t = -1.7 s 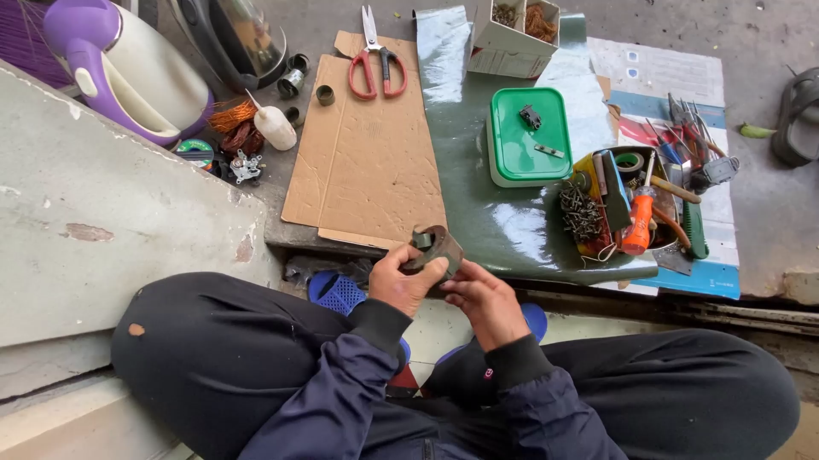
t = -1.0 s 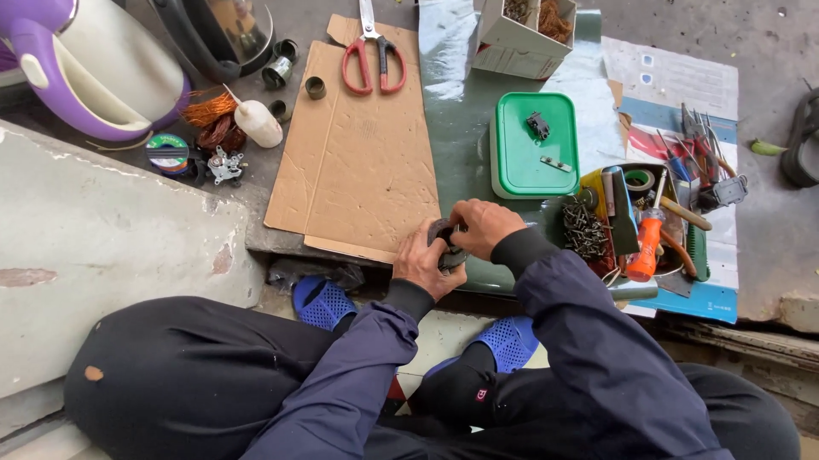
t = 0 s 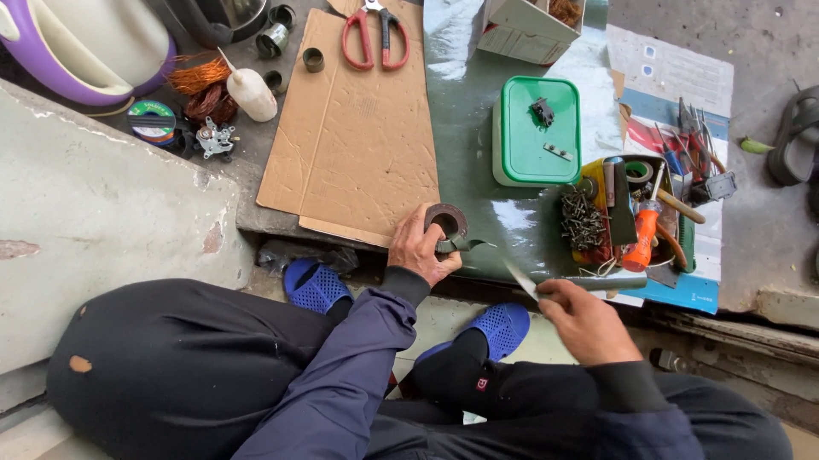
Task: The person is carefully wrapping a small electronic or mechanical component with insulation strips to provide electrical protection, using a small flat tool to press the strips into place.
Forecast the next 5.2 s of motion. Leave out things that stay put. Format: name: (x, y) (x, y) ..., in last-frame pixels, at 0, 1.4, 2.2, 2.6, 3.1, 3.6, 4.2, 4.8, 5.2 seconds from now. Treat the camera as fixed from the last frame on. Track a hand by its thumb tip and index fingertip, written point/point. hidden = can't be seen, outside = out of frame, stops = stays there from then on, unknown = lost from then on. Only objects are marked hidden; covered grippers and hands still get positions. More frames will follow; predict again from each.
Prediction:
brown metal ring core: (445, 226) (447, 225) (448, 226) (447, 225) (448, 225) (442, 212) (434, 196) (431, 189) (434, 188)
coiled dark green insulation strip: (509, 264) (462, 243) (470, 253) (467, 255) (468, 261) (467, 240) (458, 201) (445, 199) (445, 194)
left hand: (451, 247)/(439, 239) (457, 246)/(439, 240) (459, 244)/(440, 239) (458, 247)/(440, 239) (451, 249)/(441, 239) (459, 237)/(448, 225) (446, 197)/(436, 185) (439, 188)/(434, 170) (441, 186)/(435, 168)
right hand: (544, 310)/(541, 291) (469, 253)/(472, 243) (476, 234)/(479, 250) (471, 240)/(478, 258) (469, 260)/(476, 275) (471, 240)/(475, 258) (456, 190)/(461, 209) (446, 197)/(450, 218) (443, 195)/(448, 216)

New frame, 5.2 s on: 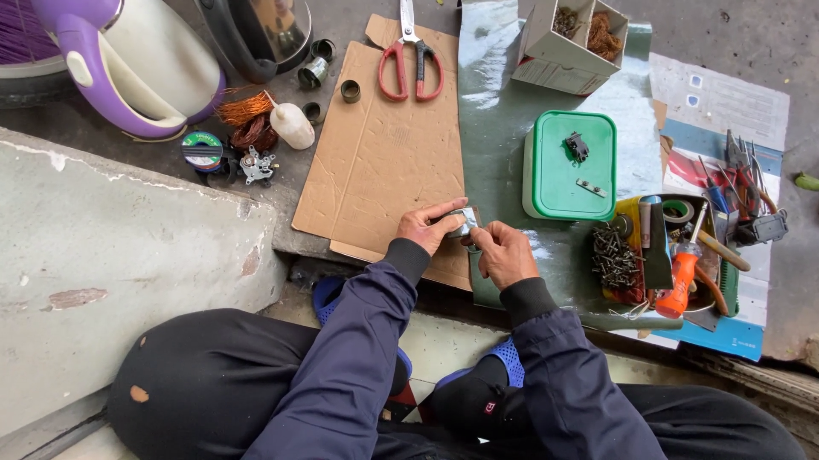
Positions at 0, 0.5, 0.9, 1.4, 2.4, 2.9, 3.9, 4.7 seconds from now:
coiled dark green insulation strip: (471, 231) (470, 232) (470, 232) (468, 231) (467, 227) (465, 228) (457, 253) (457, 254)
left hand: (467, 220)/(462, 201) (467, 220)/(465, 202) (468, 218)/(464, 201) (466, 217)/(462, 201) (453, 198)/(464, 201) (471, 228)/(461, 201) (471, 223)/(467, 199) (462, 235)/(460, 204)
right hand: (469, 232)/(474, 253) (470, 231)/(475, 250) (473, 232)/(476, 248) (473, 231)/(478, 248) (470, 229)/(474, 245) (468, 230)/(468, 244) (464, 238)/(460, 246) (460, 239)/(455, 242)

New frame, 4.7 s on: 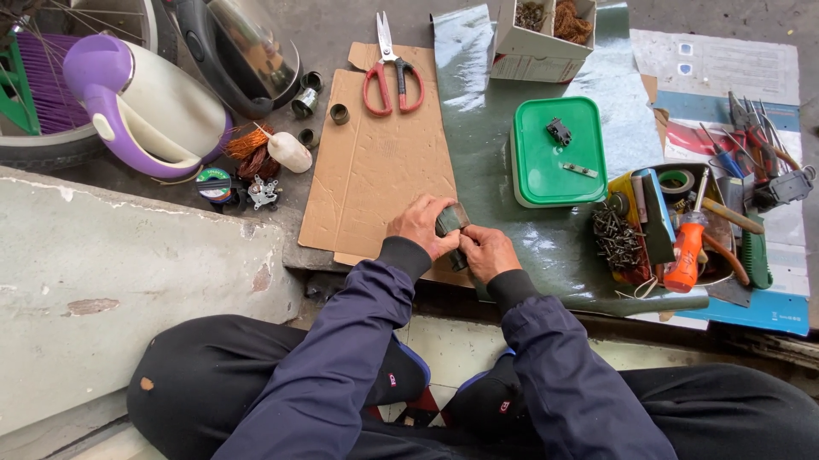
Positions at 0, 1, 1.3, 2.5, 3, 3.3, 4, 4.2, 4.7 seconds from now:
brown metal ring core: (450, 220) (446, 224) (443, 237) (447, 238) (448, 241) (443, 235) (451, 248) stops
coiled dark green insulation strip: (457, 253) (453, 231) (446, 243) (449, 240) (446, 242) (443, 241) (442, 229) (445, 230) (459, 186)
left hand: (457, 234)/(451, 204) (456, 238)/(443, 207) (455, 251)/(438, 223) (446, 249)/(447, 223) (460, 251)/(445, 224) (454, 251)/(437, 220) (456, 261)/(453, 236) (452, 266)/(459, 240) (447, 267)/(461, 241)
right hand: (457, 239)/(454, 242) (462, 237)/(469, 231) (457, 244)/(461, 239) (441, 249)/(455, 242) (459, 244)/(470, 237) (460, 264)/(459, 245) (455, 220)/(450, 215) (454, 231)/(447, 226) (456, 158)/(459, 175)

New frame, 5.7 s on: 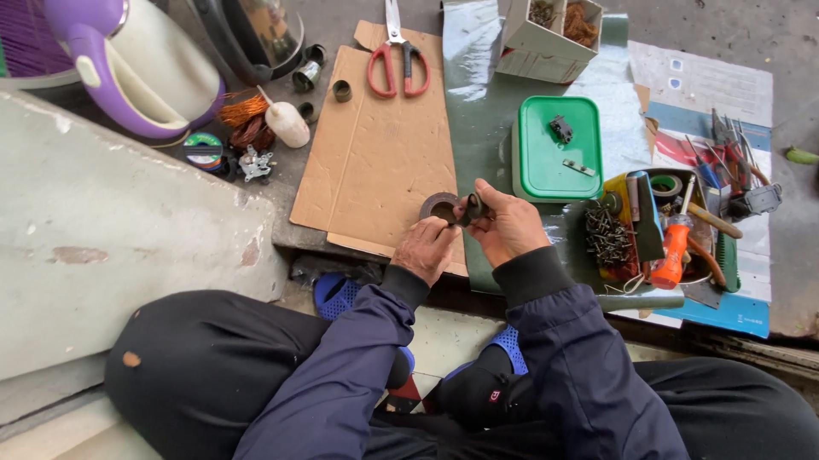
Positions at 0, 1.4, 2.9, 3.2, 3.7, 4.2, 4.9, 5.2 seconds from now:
brown metal ring core: (442, 212) (452, 216) (448, 227) (449, 225) (451, 226) (454, 223) stops
coiled dark green insulation strip: (472, 207) (495, 254) (460, 174) (443, 151) (439, 180) (459, 210) (467, 241) (485, 227)
right hand: (477, 179)/(473, 197) (511, 231)/(505, 246) (471, 157)/(461, 168) (443, 130)/(445, 144) (470, 194)/(446, 182) (474, 206)/(471, 201) (457, 228)/(464, 243) (474, 205)/(474, 212)

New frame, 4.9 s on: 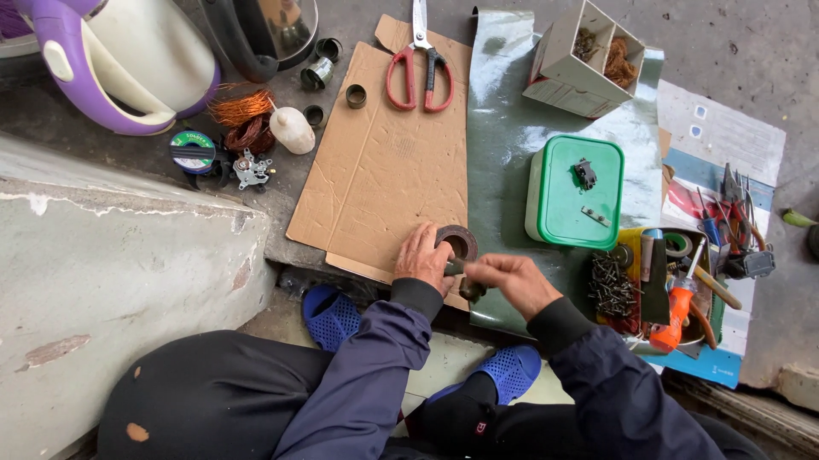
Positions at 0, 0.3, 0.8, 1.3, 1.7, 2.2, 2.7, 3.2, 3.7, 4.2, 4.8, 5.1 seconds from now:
coiled dark green insulation strip: (471, 285) (491, 271) (490, 274) (491, 272) (488, 276) (483, 278) (486, 282) (485, 287) (486, 292) (477, 307) (463, 299) (464, 299)
left hand: (450, 282)/(446, 259) (449, 280)/(447, 258) (447, 278)/(445, 259) (470, 284)/(447, 260) (465, 265)/(455, 254) (462, 265)/(456, 253) (459, 264)/(454, 255) (457, 261)/(455, 249) (456, 262)/(456, 256) (456, 263)/(456, 257) (449, 257)/(456, 251) (444, 277)/(457, 245)
right hand: (462, 269)/(467, 287) (482, 245)/(482, 253) (481, 251)/(481, 260) (482, 249)/(482, 258) (478, 249)/(478, 259) (474, 253)/(475, 263) (479, 255)/(479, 266) (481, 261)/(477, 269) (482, 266)/(480, 273) (478, 294)/(475, 309) (463, 295)/(461, 307) (462, 295)/(458, 305)

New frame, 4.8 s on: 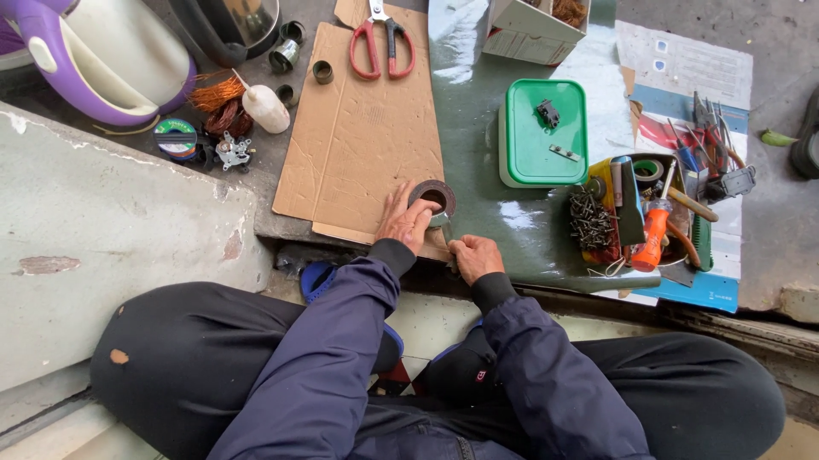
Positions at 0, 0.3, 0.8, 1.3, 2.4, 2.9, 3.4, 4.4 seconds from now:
brown metal ring core: (431, 202) (431, 201) (433, 199) (431, 198) (429, 190) (426, 177) stops
coiled dark green insulation strip: (452, 252) (453, 251) (451, 251) (448, 250) (445, 246) (452, 224) stops
left hand: (431, 209)/(438, 205) (430, 231)/(439, 201) (436, 227)/(438, 205) (439, 227)/(438, 203) (437, 203)/(426, 196) (429, 169)/(428, 170) (420, 161)/(419, 158) (423, 184)/(416, 168)
right hand: (451, 247)/(451, 259) (450, 247)/(448, 258) (452, 241)/(450, 250) (449, 236)/(446, 246) (439, 221)/(439, 234) (443, 192)/(440, 204) (439, 189)/(439, 187) (442, 190)/(440, 189)

